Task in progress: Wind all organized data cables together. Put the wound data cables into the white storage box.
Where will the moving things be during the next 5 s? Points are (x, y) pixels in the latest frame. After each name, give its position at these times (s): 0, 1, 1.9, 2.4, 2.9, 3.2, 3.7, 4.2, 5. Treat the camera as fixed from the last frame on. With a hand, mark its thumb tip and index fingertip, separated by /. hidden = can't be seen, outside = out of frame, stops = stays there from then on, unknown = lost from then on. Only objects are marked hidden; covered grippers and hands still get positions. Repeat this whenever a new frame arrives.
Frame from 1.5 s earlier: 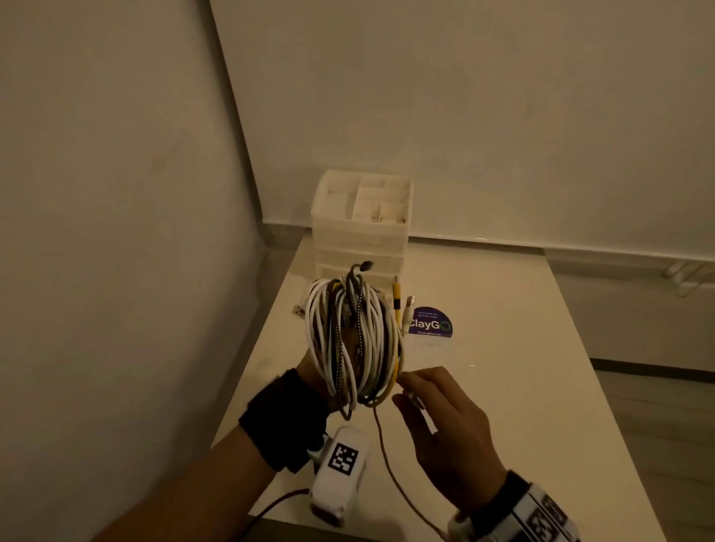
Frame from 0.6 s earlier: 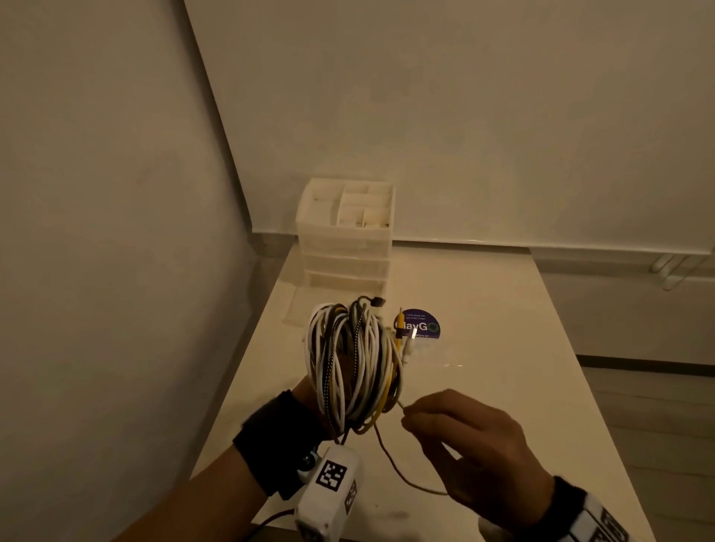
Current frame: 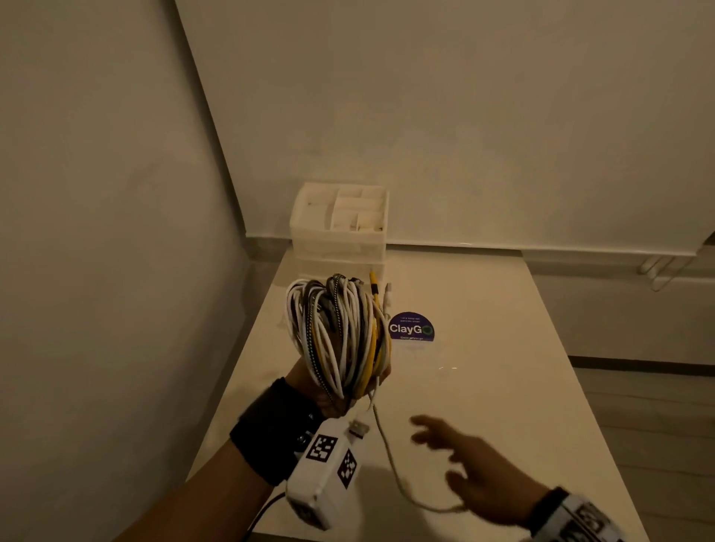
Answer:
coiled bundle of data cables: (340, 338) (324, 363) (339, 365) (355, 366) (344, 351) (335, 310) (329, 301) (329, 305) (339, 300)
left hand: (364, 336)/(388, 339) (316, 359)/(342, 360) (333, 361)/(343, 354) (343, 369)/(346, 364) (325, 356)/(327, 330) (322, 318)/(318, 298) (319, 300)/(321, 302) (326, 291)/(320, 301) (334, 298)/(320, 300)
right hand: (461, 469)/(411, 423) (435, 366)/(417, 372) (333, 382)/(350, 332) (375, 358)/(369, 356) (361, 343)/(356, 338) (351, 303)/(345, 293) (341, 300)/(338, 304) (338, 304)/(342, 312) (345, 316)/(337, 305)

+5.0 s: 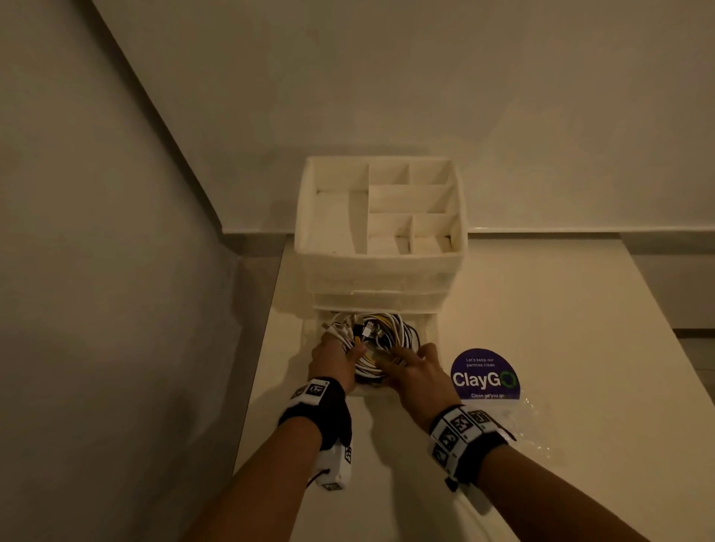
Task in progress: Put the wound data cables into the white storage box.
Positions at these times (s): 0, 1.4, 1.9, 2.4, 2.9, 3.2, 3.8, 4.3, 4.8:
coiled bundle of data cables: (374, 346) (356, 346) (364, 342) (357, 340) (358, 339) (361, 344) (381, 352) (373, 318) (373, 318)
left hand: (367, 344)/(344, 342) (368, 360)/(347, 339) (363, 367)/(355, 325) (358, 367)/(344, 336) (361, 365)/(347, 324) (363, 356)/(349, 319) (355, 337)/(346, 308) (321, 329)/(316, 292) (326, 308)/(324, 295)
right hand: (388, 377)/(373, 357) (382, 368)/(382, 324) (382, 365)/(382, 322) (380, 363)/(379, 323) (380, 359)/(379, 319) (374, 353)/(377, 320) (429, 339)/(451, 313) (435, 343)/(444, 297) (434, 321)/(442, 305)

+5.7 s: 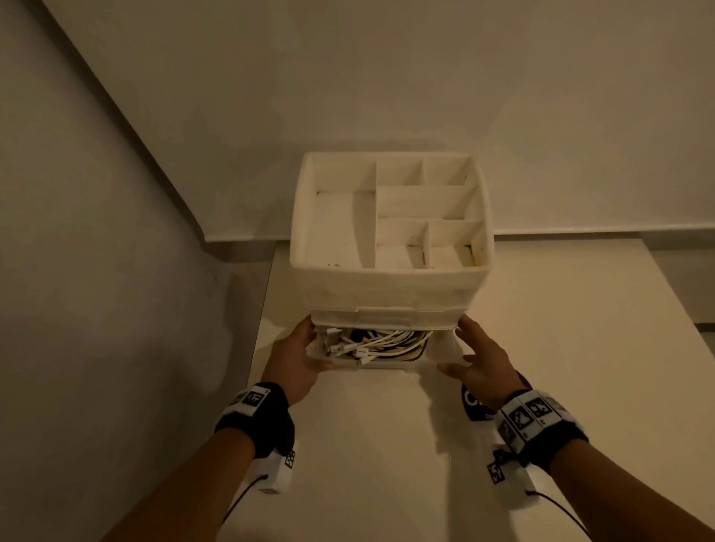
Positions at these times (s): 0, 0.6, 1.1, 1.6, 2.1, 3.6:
left hand: (331, 364)/(326, 314) (376, 349)/(324, 299) (372, 340)/(319, 301) (347, 331)/(322, 313) (331, 324)/(327, 313) (332, 333)/(318, 331)
right hand: (440, 366)/(451, 312) (415, 361)/(445, 313) (414, 359)/(449, 313) (412, 360)/(448, 312) (414, 359)/(448, 312) (437, 336)/(452, 324)

